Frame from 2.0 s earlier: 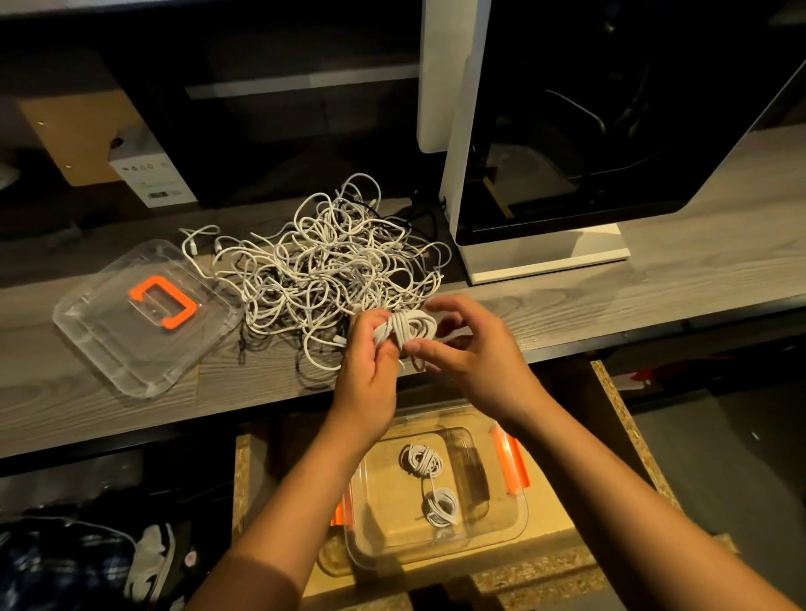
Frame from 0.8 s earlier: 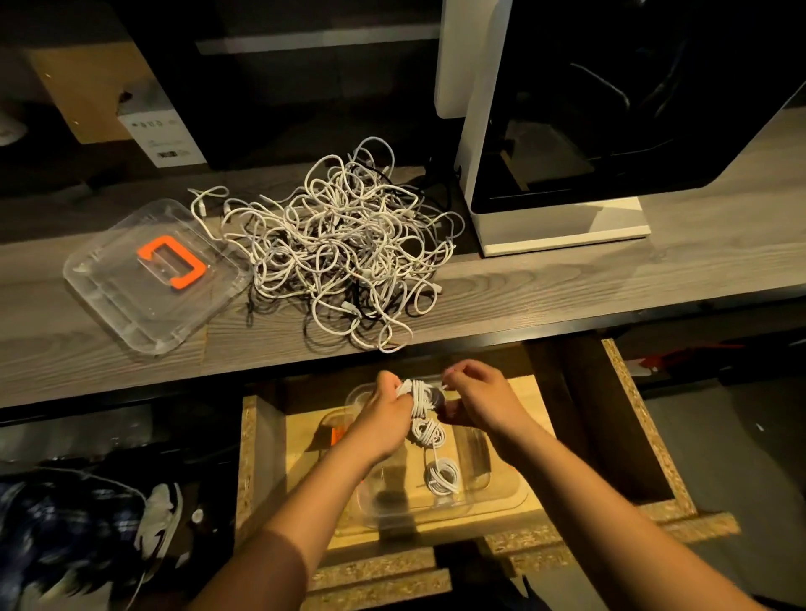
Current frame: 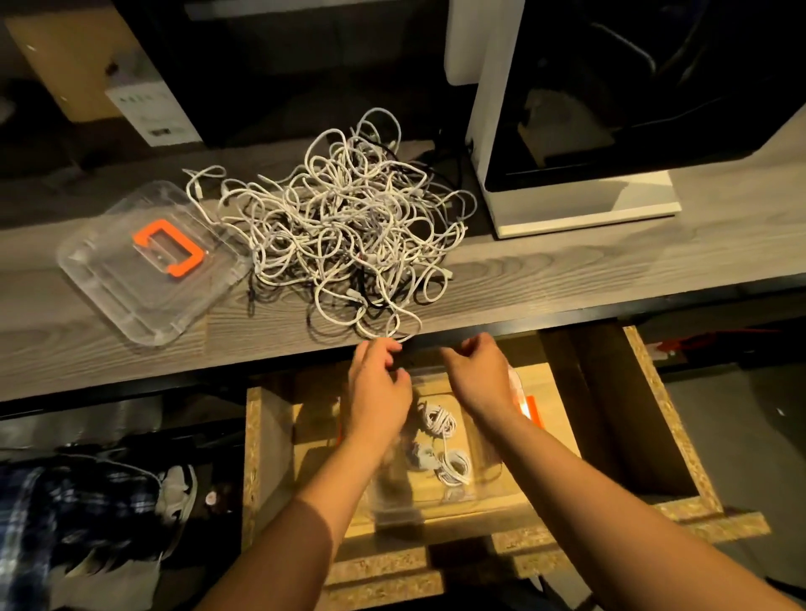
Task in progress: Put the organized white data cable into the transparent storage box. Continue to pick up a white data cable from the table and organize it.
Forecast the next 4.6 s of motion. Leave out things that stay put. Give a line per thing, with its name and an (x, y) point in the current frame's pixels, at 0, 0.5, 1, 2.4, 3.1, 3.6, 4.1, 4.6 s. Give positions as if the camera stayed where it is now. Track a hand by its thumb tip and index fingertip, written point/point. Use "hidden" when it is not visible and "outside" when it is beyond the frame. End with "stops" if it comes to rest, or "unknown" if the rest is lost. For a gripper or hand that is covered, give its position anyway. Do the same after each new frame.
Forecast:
white data cable: hidden hidden (454, 285) (454, 333) (498, 276) (489, 314) (512, 281) (547, 289)
left hand: (396, 368)/(401, 353) (390, 306)/(397, 259) (404, 270)/(416, 242) (361, 264)/(348, 248) (418, 294)/(423, 291) (390, 288)/(401, 276) (394, 284)/(404, 265) (379, 281)/(382, 279)
right hand: (443, 346)/(454, 343) (418, 284)/(416, 293) (442, 258)/(473, 238) (470, 338)/(473, 320) (479, 275)/(485, 287) (454, 324)/(468, 335) (473, 278)/(488, 265) (544, 220)/(516, 231)

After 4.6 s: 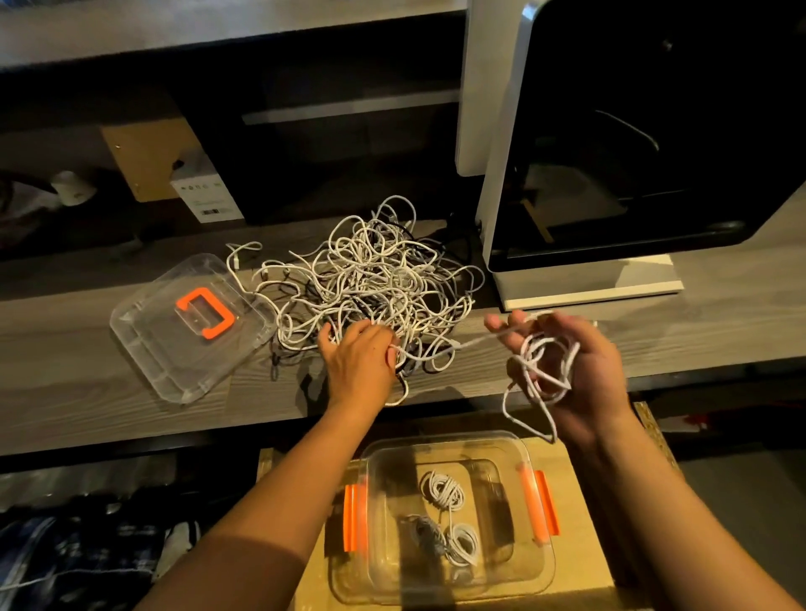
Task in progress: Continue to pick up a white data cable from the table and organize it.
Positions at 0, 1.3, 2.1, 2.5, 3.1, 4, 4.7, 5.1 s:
white data cable: (539, 372) (459, 386) (435, 395) (453, 385) (476, 354) (486, 354) (433, 377) (415, 390)
left hand: (389, 350)/(392, 348) (423, 352)/(452, 335) (418, 332)/(425, 292) (391, 336)/(399, 342) (447, 375)/(458, 333) (462, 381)/(440, 358) (401, 265)/(406, 247) (413, 300)/(421, 299)
right hand: (535, 307)/(508, 318) (449, 392)/(444, 408) (426, 427)/(419, 418) (453, 397)/(445, 369) (496, 339)/(482, 349) (499, 341)/(479, 338) (417, 400)/(410, 407) (402, 409)/(413, 436)

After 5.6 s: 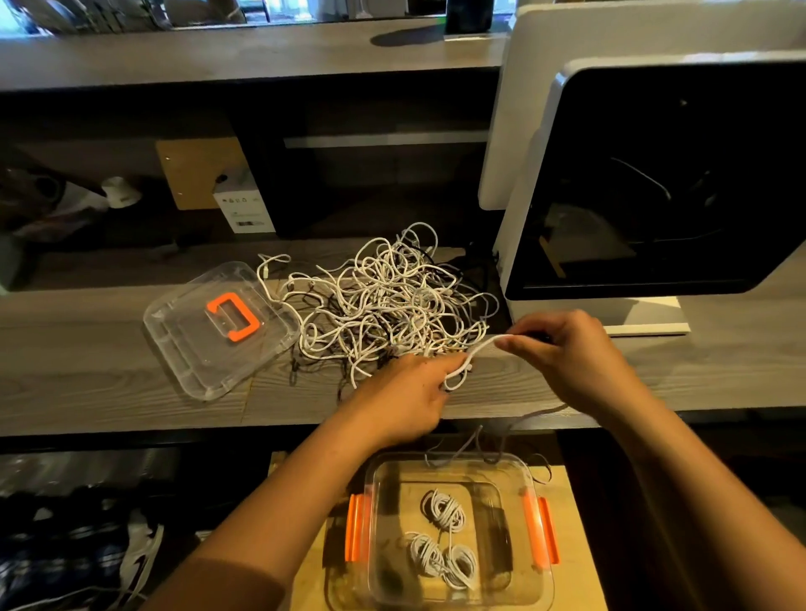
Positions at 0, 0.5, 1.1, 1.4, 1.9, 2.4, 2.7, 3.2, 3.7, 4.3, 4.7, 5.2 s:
white data cable: (469, 358) (439, 391) (456, 343) (461, 346) (427, 392) (458, 364) (446, 353) (415, 388) (454, 357) (421, 380) (444, 376) (424, 329)
left hand: (456, 388)/(485, 344) (463, 296)/(470, 298) (465, 349)/(451, 329) (463, 365)/(487, 334) (441, 295)/(436, 305) (449, 382)/(461, 351) (459, 320)/(481, 300) (418, 309)/(407, 299) (442, 376)/(458, 340) (436, 297)/(425, 308) (432, 386)/(458, 366) (448, 299)/(465, 298)
right hand: (491, 335)/(492, 345) (409, 414)/(398, 423) (482, 321)/(475, 325) (496, 310)/(488, 323) (418, 419)/(423, 436) (490, 336)/(495, 359) (457, 356)/(452, 397) (451, 413)/(445, 417) (512, 316)/(498, 323) (441, 387)/(438, 396) (493, 359)/(496, 368) (415, 401)/(411, 420)

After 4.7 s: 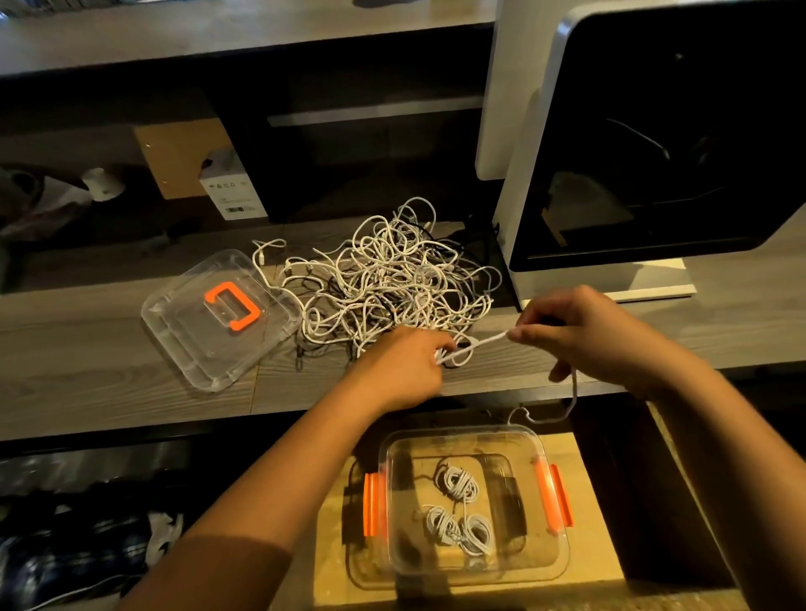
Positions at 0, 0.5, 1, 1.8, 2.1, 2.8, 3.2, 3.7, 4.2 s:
white data cable: (453, 353) (432, 307) (437, 348) (456, 362) (463, 358) (477, 361) (486, 327) (493, 393) (477, 340)
left hand: (441, 364)/(466, 342) (454, 274)/(472, 272) (470, 369)/(444, 323) (473, 297)/(478, 295) (479, 279)/(508, 335) (479, 348)/(471, 355) (481, 314)/(471, 317) (472, 387)/(477, 381) (458, 327)/(465, 339)
right hand: (504, 333)/(507, 342) (426, 380)/(424, 399) (496, 318)/(502, 332) (451, 368)/(450, 357) (454, 351)/(466, 350) (486, 339)/(488, 352) (481, 341)/(469, 365) (478, 392)/(491, 371) (463, 326)/(463, 349)

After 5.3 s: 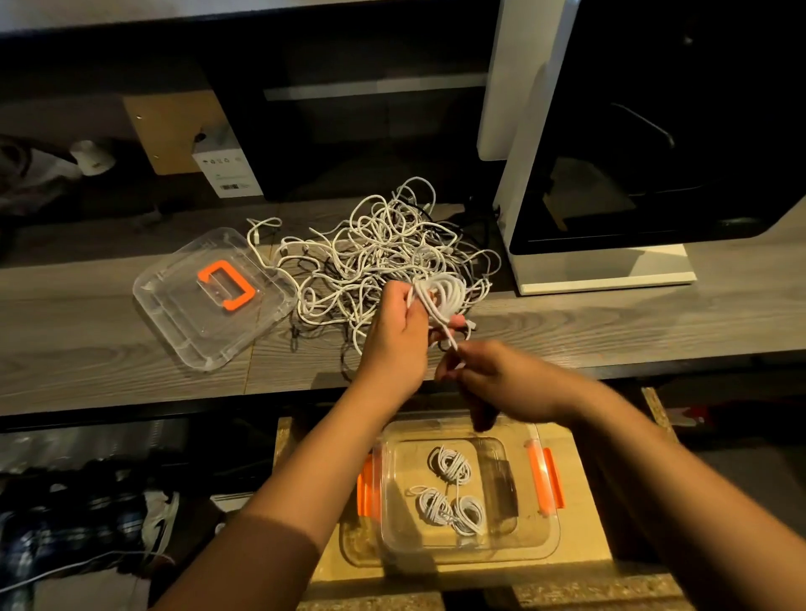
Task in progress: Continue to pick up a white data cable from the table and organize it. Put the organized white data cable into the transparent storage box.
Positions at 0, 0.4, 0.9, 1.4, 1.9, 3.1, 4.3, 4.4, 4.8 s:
white data cable: (438, 299) (451, 361) (464, 316) (426, 310) (434, 310) (453, 343) (453, 447) (452, 456) (455, 459)
left hand: (423, 292)/(436, 300) (433, 359)/(441, 345) (456, 315)/(476, 302) (437, 317)/(469, 305) (430, 314)/(441, 297) (447, 336)/(451, 336) (436, 440)/(441, 424) (434, 454)/(439, 438) (445, 404)/(456, 396)
right hand: (448, 362)/(437, 374) (464, 320)/(461, 320) (489, 312)/(478, 303) (471, 302)/(473, 320) (462, 310)/(458, 324) (467, 328)/(458, 318) (480, 440)/(469, 438) (480, 453)/(466, 447) (469, 375)/(466, 375)

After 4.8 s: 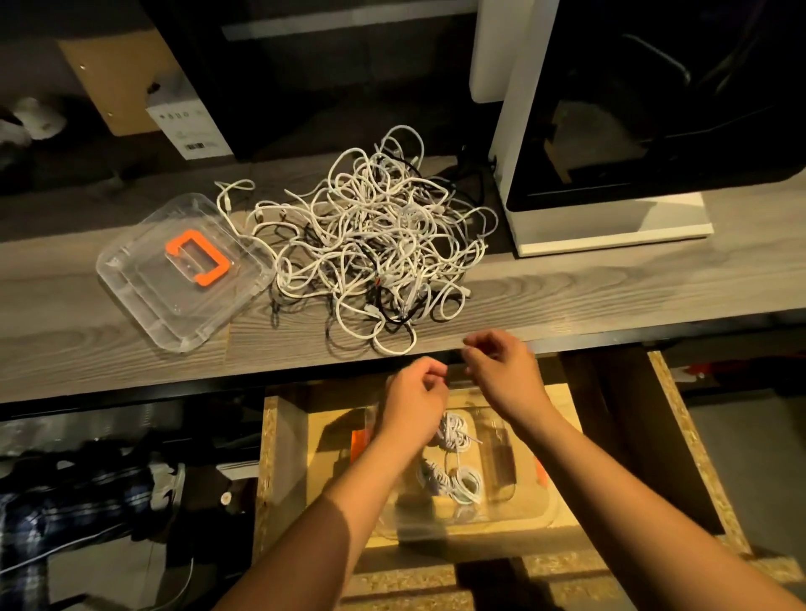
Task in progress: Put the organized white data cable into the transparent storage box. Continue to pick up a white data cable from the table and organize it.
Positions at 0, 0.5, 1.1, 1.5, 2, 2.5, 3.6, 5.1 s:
white data cable: hidden (437, 298) (479, 304) (493, 300) (496, 330) (515, 305) (478, 307) (497, 269)
left hand: (437, 378)/(449, 369) (412, 331)/(413, 263) (418, 288)/(427, 240) (445, 303)/(447, 255) (436, 285)/(442, 264) (432, 279)/(443, 251) (442, 254)/(441, 245) (449, 239)/(436, 242)
right hand: (463, 347)/(460, 347) (435, 295)/(441, 306) (470, 300)/(479, 289) (491, 297)/(489, 316) (476, 354)/(485, 335) (507, 251)/(510, 264) (457, 297)/(479, 288) (488, 273)/(497, 280)

